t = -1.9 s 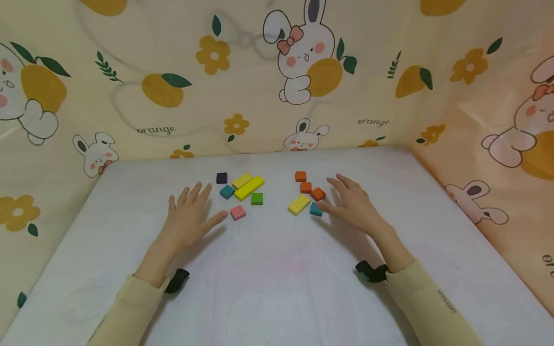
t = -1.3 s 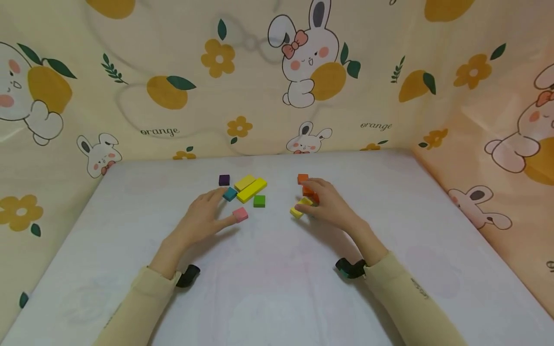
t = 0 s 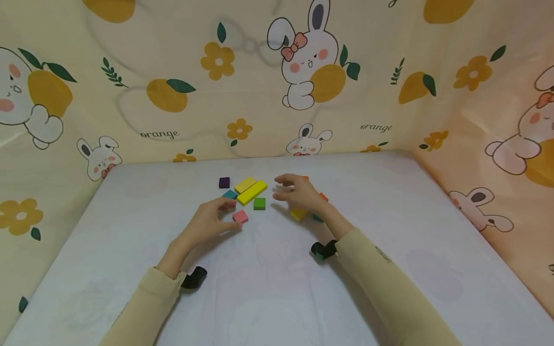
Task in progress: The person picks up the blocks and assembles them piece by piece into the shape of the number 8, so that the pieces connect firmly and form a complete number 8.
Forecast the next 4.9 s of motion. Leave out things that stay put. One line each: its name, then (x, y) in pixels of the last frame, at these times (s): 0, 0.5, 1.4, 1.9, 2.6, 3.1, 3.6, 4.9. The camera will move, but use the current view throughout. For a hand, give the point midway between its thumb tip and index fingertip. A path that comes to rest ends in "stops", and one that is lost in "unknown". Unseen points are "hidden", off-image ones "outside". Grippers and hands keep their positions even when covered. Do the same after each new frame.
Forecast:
long yellow block: (252, 192) (252, 192) (252, 192) (252, 192) (252, 193) (252, 194) (256, 193) (270, 228)
right hand: (280, 188) (278, 186) (273, 184) (268, 184) (267, 185) (266, 186) (271, 188) (288, 226)

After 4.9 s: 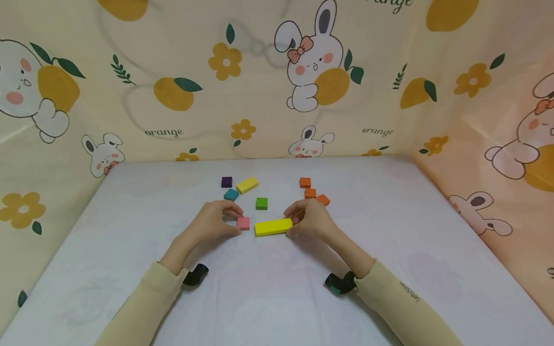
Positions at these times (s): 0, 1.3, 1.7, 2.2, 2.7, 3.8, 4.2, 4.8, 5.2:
left hand: (248, 223) (249, 222) (249, 222) (249, 221) (245, 218) (236, 191) stops

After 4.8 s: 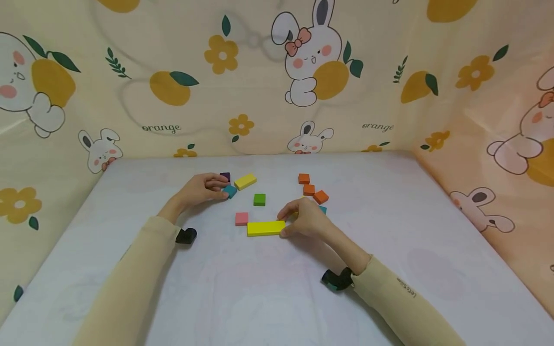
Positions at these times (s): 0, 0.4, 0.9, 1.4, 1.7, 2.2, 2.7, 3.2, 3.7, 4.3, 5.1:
teal square block: (230, 190) (230, 190) (230, 191) (232, 192) (238, 218) (241, 240) stops
left hand: (233, 188) (233, 188) (235, 188) (234, 190) (240, 217) (246, 238) stops

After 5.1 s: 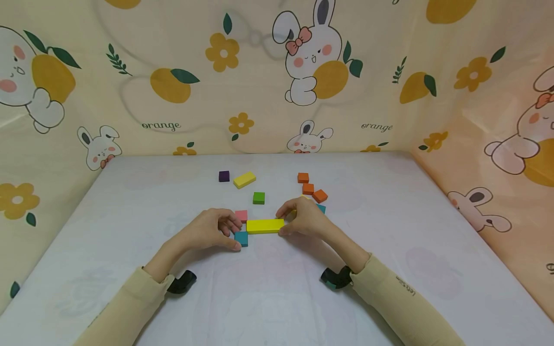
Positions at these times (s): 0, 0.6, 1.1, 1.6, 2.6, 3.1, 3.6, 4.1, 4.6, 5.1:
teal square block: (322, 209) (322, 209) (322, 209) (322, 209) (322, 209) (318, 209) (316, 210) (307, 210) (289, 206) (282, 207)
right hand: (283, 225) (283, 225) (288, 218) (303, 203) (324, 209) (325, 209) (324, 208) (315, 210) (297, 206) (290, 208)

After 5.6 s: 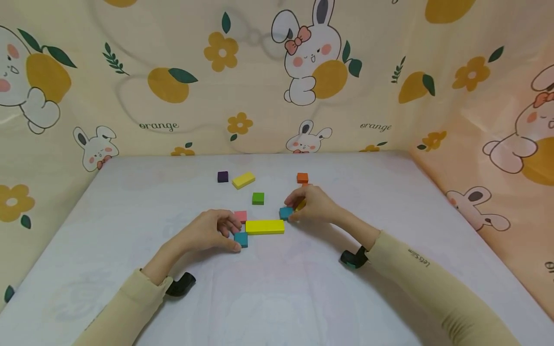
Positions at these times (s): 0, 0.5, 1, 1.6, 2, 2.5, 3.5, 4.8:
right hand: (292, 213) (293, 214) (293, 214) (294, 215) (292, 205) (277, 191) (266, 195) (266, 197)

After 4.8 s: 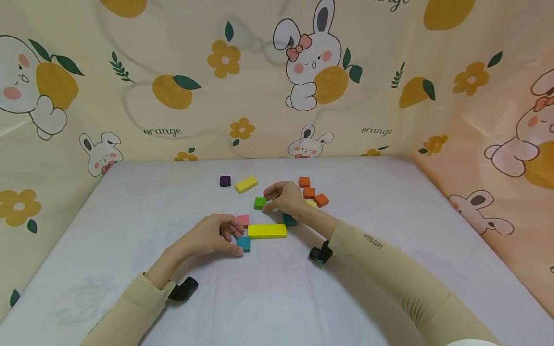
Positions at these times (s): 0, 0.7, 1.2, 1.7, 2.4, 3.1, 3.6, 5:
green square block: (261, 203) (265, 198) (280, 222) (290, 238) stops
right hand: (268, 201) (273, 196) (290, 221) (300, 239) stops

